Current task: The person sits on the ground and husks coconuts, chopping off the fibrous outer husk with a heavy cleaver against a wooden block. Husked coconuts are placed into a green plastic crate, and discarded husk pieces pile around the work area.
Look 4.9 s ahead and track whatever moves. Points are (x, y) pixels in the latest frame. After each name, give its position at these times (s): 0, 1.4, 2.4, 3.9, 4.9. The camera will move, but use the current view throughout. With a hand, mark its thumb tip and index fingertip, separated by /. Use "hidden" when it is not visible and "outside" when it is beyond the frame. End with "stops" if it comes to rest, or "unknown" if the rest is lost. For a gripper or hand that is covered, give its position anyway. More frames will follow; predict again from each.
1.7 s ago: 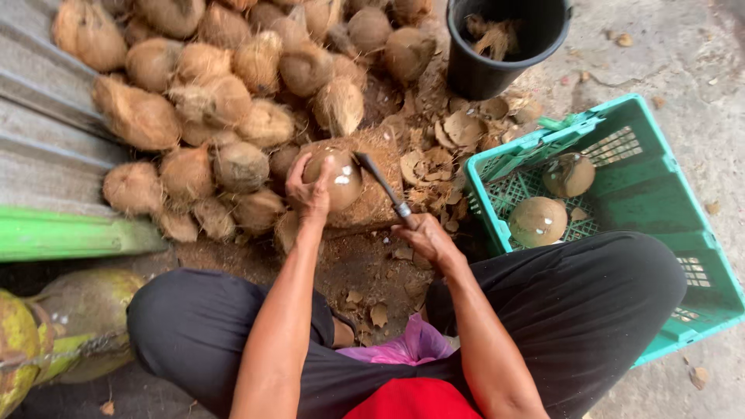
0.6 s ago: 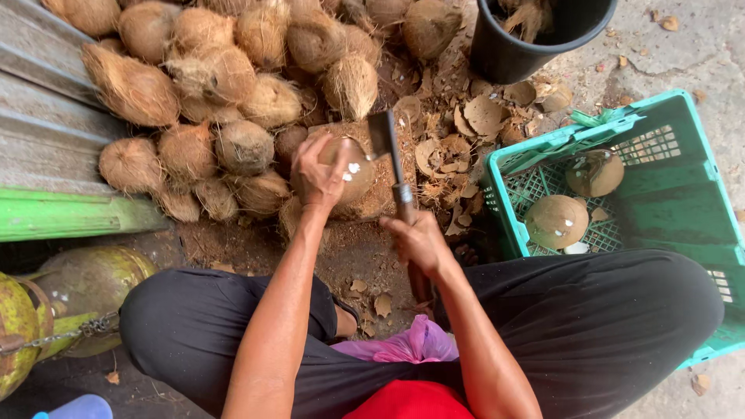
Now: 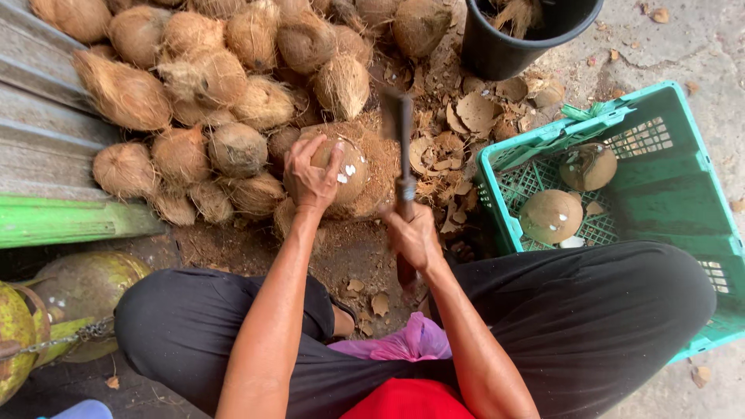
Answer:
wooden-handled cleaver: (405, 186) (391, 192) (388, 200) (389, 185) (382, 189)
left hand: (335, 149)/(322, 141) (330, 137)/(320, 140) (337, 149)/(301, 149) (334, 123)/(318, 134) (329, 134)/(315, 138)
right hand: (384, 211)/(393, 227) (375, 210)/(391, 228) (375, 219)/(387, 230) (382, 206)/(391, 209) (373, 203)/(387, 223)

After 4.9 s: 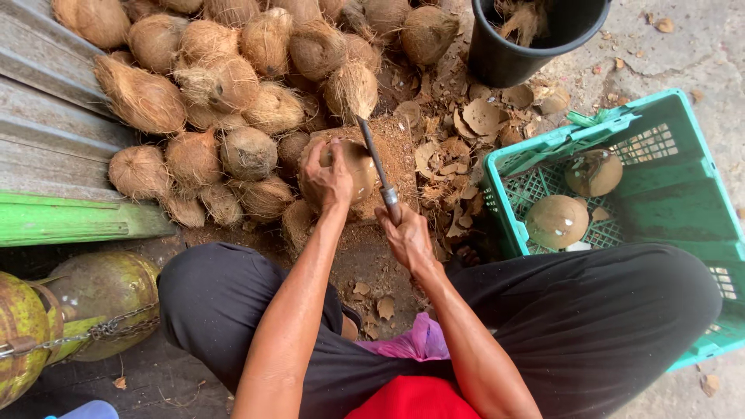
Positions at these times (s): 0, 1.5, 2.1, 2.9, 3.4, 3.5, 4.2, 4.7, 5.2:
dehusked brown coconut: (342, 172) (334, 169) (327, 169) (328, 169) (331, 168) (332, 168) (331, 171) (332, 168) (339, 167)
wooden-handled cleaver: (389, 193) (410, 175) (375, 207) (402, 185) (399, 188) (411, 182) (379, 209) (403, 185) (394, 186)
left hand: (337, 139)/(323, 143) (323, 138)/(325, 143) (314, 136)/(317, 142) (307, 137)/(318, 152) (310, 139)/(319, 151) (311, 140)/(319, 149) (312, 139)/(313, 143) (330, 136)/(321, 132) (332, 137)/(325, 139)
right hand: (380, 206)/(393, 226) (386, 198)/(396, 217) (359, 228)/(358, 228) (378, 207)/(383, 220) (381, 211)/(382, 221) (383, 207)/(385, 223) (366, 229)/(368, 231) (387, 203)/(393, 219) (387, 203)/(392, 217)

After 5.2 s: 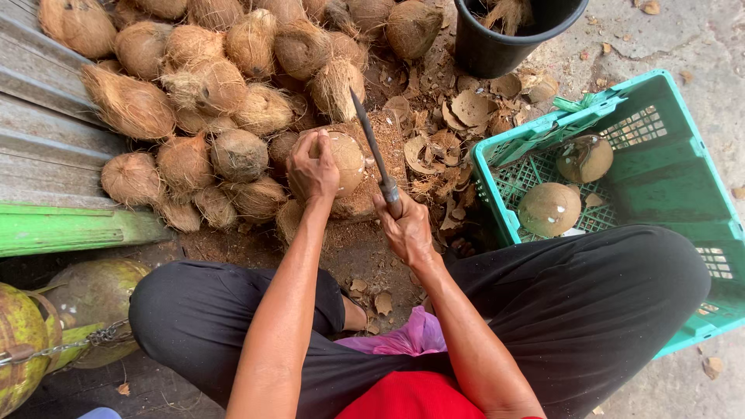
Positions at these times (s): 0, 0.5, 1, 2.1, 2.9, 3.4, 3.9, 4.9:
wooden-handled cleaver: (387, 182) (395, 184) (402, 175) (398, 182) (384, 193) (389, 194) (376, 201) (373, 200)
left hand: (323, 136)/(317, 138) (334, 142)/(323, 135) (333, 141)/(324, 135) (342, 153)/(330, 140) (341, 146)/(321, 140) (328, 138)/(312, 132) (327, 144)/(312, 139) (327, 136)/(318, 134)
right hand: (380, 199)/(386, 212) (384, 211)/(388, 220) (388, 198)/(397, 213) (383, 205)/(394, 222) (373, 215)/(380, 226) (375, 223)/(386, 230) (364, 216)/(373, 229) (361, 219)/(367, 227)

